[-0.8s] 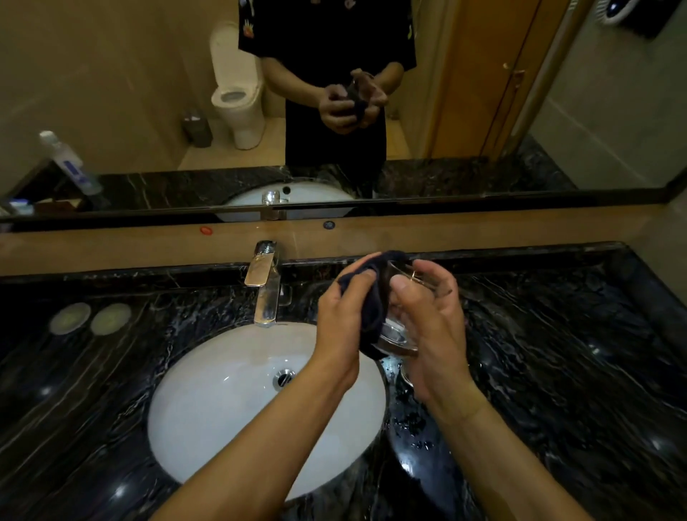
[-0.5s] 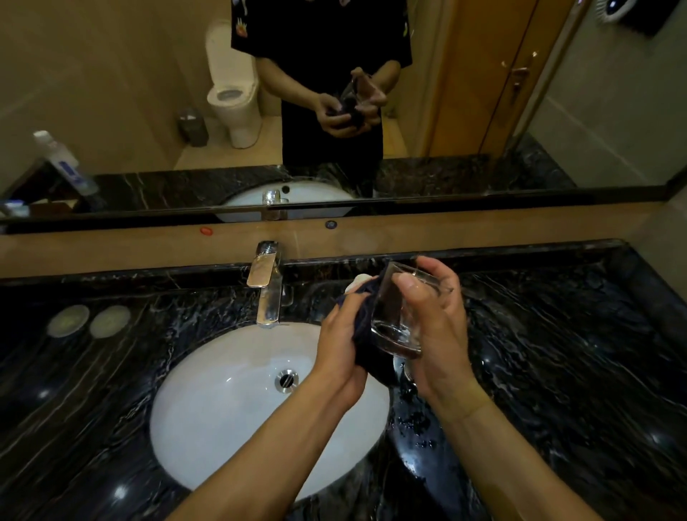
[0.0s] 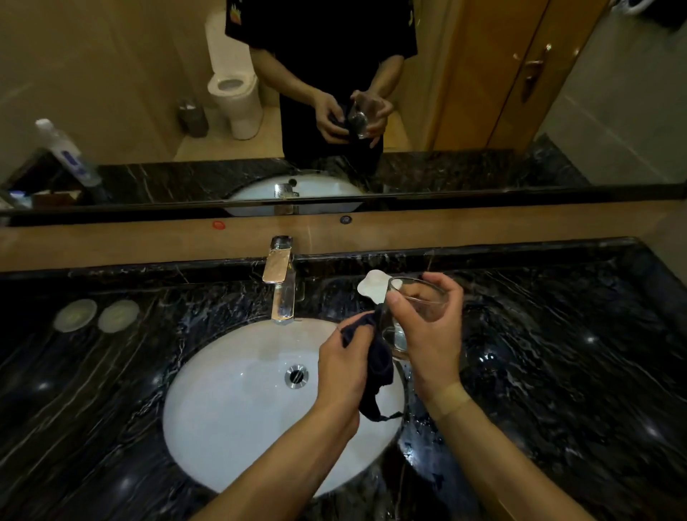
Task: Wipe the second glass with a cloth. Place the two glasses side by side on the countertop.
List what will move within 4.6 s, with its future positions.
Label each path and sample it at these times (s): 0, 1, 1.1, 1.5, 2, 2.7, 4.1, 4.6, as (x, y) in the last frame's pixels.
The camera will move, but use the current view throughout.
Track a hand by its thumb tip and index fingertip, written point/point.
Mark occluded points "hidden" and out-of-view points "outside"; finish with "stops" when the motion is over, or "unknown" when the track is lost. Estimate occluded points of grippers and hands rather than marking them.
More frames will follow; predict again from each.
dark blue cloth: (377, 363) (344, 288) (344, 287) (335, 297) (335, 297) (335, 297) hidden hidden
clear drinking glass: (411, 315) (470, 388) (473, 392) (481, 411) (508, 421) (439, 393) outside outside
clear drinking glass: hidden (440, 357) (440, 357) (440, 357) (446, 354) (357, 390) outside outside
left hand: (370, 324)/(378, 314) (354, 295)/(337, 284) (352, 295)/(337, 281) (400, 351)/(401, 313) (459, 385)/(445, 338) (385, 412)/(350, 360) outside outside
right hand: (385, 294)/(419, 274) (440, 386)/(483, 357) (442, 388)/(485, 360) (448, 412)/(488, 383) (476, 421)/(516, 391) (412, 429)/(430, 364) outside outside

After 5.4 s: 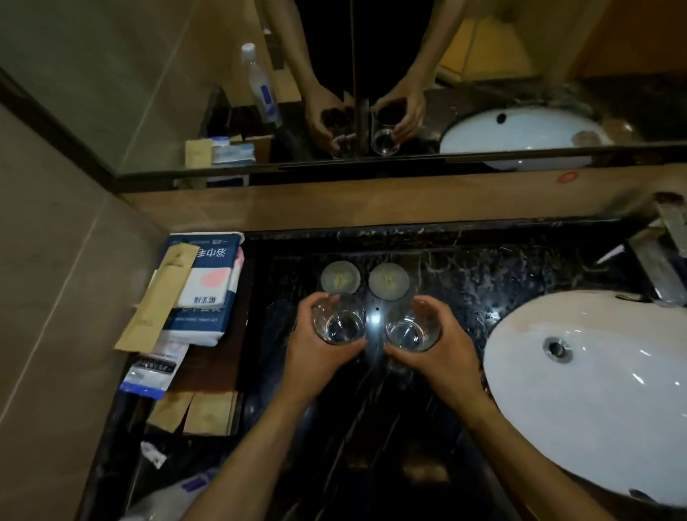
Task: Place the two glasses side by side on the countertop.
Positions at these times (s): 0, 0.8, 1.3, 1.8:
clear drinking glass: (411, 325) (388, 263) stops
clear drinking glass: (340, 320) (335, 259) stops
left hand: (364, 350)/(334, 300) (357, 283)/(328, 246) stops
right hand: (382, 354)/(411, 300) (367, 281)/(390, 242) stops

